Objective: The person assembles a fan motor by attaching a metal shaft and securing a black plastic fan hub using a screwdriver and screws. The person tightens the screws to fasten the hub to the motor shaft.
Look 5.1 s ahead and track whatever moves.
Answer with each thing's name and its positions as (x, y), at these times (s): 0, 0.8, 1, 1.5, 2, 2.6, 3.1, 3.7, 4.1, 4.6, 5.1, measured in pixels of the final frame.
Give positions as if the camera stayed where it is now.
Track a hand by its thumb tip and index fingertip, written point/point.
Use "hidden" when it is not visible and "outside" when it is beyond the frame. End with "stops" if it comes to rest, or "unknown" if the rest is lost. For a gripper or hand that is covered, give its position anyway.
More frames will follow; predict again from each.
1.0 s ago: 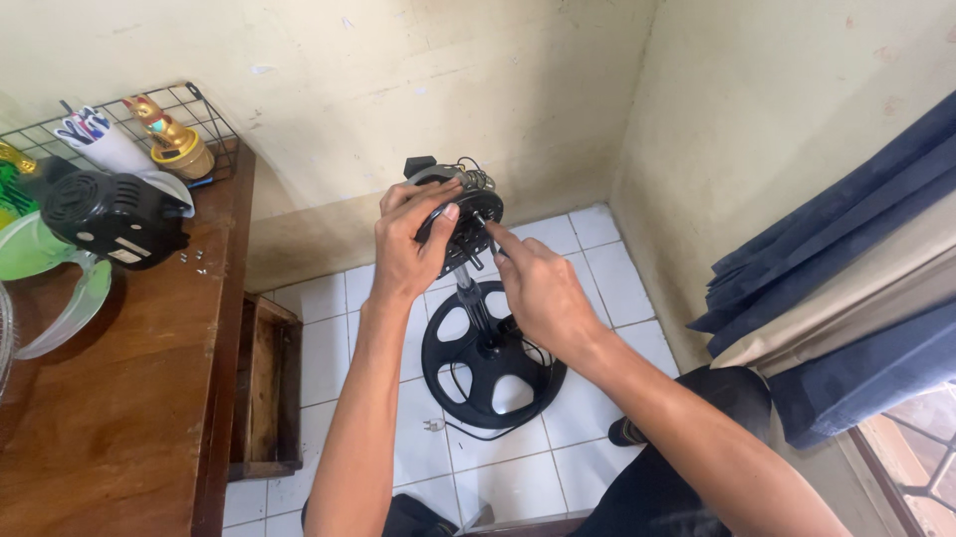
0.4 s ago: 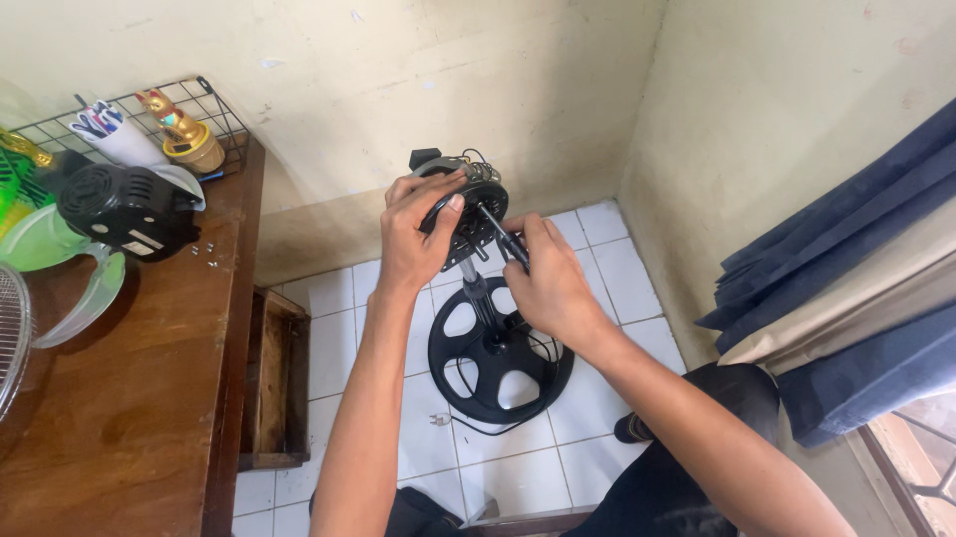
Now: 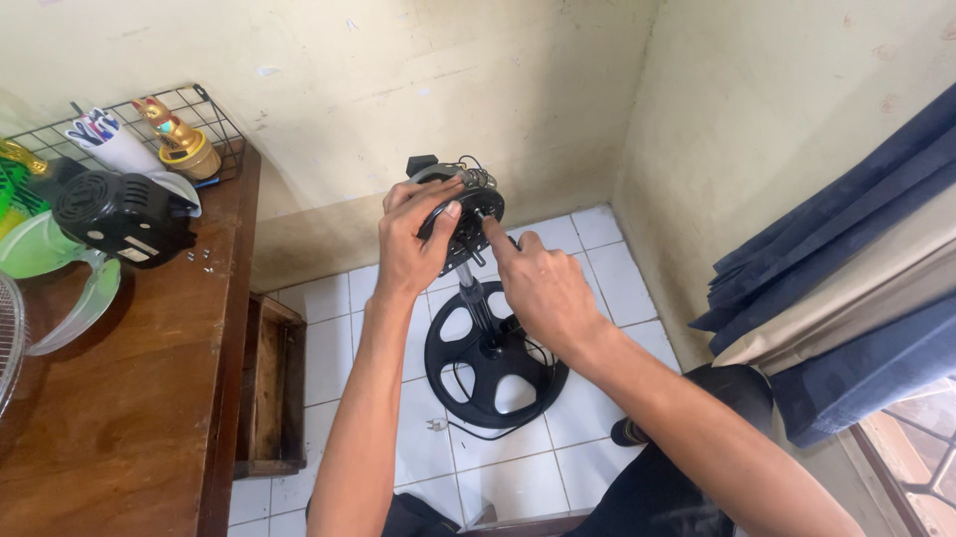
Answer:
black-handled screwdriver: (509, 240) (497, 240) (494, 243) (510, 250) (527, 202) (501, 205) (500, 208) (535, 254) (515, 251) (510, 251) (505, 246)
left hand: (456, 206)/(459, 188) (456, 206)/(458, 188) (456, 207)/(459, 189) (453, 211)/(455, 190) (406, 243)/(389, 220) (416, 257)/(408, 248) (417, 249)/(397, 231) (466, 219)/(453, 185) (479, 209)/(462, 179) (474, 220)/(460, 183) (472, 220)/(461, 183)
right hand: (514, 265)/(497, 220) (497, 256)/(488, 221) (498, 252)/(488, 220) (495, 260)/(496, 223) (514, 211)/(519, 199) (479, 214)/(484, 192) (481, 215)/(486, 194) (536, 264)/(524, 225) (514, 262)/(504, 232) (513, 263)/(508, 226) (508, 253)/(499, 219)

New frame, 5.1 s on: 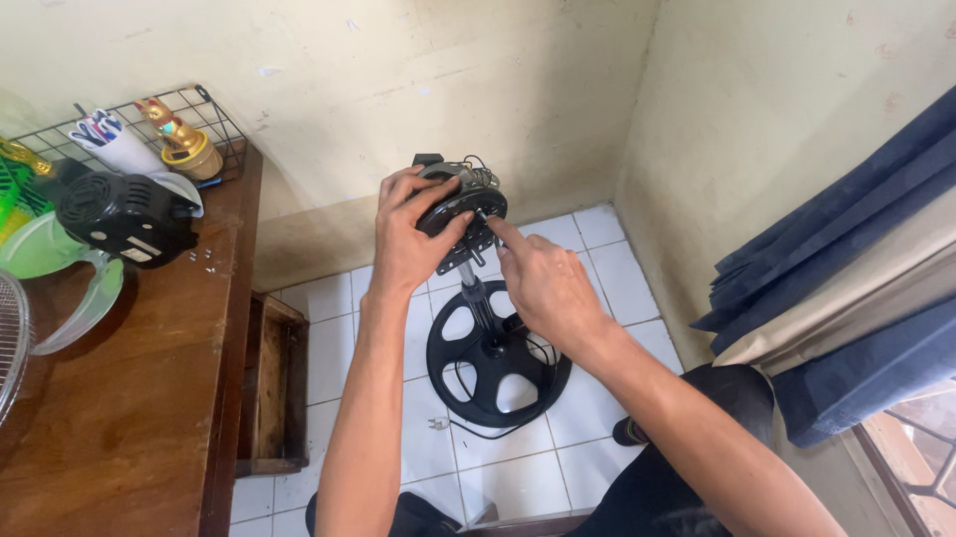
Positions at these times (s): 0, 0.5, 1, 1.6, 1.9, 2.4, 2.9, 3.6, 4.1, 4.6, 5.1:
black-handled screwdriver: (499, 243) (511, 245) (509, 246) (510, 245) (510, 241) (508, 242) (526, 264) (496, 323) (476, 345) (417, 361) (272, 365)
left hand: (467, 217)/(456, 180) (466, 219)/(456, 183) (467, 219)/(450, 180) (467, 221)/(454, 184) (467, 220)/(455, 184) (465, 219)/(452, 182) (430, 238)/(402, 203) (486, 349)/(469, 317) (487, 387)/(468, 349) (435, 395)/(415, 361) (291, 394)/(270, 364)
right hand: (502, 250)/(493, 216) (502, 247)/(502, 219) (498, 245)/(491, 215) (502, 243)/(495, 218) (505, 246)/(501, 225) (502, 249)/(499, 221) (516, 270)/(519, 247) (502, 341)/(497, 315) (481, 362)/(477, 338) (431, 376)/(424, 357) (297, 382)/(283, 360)

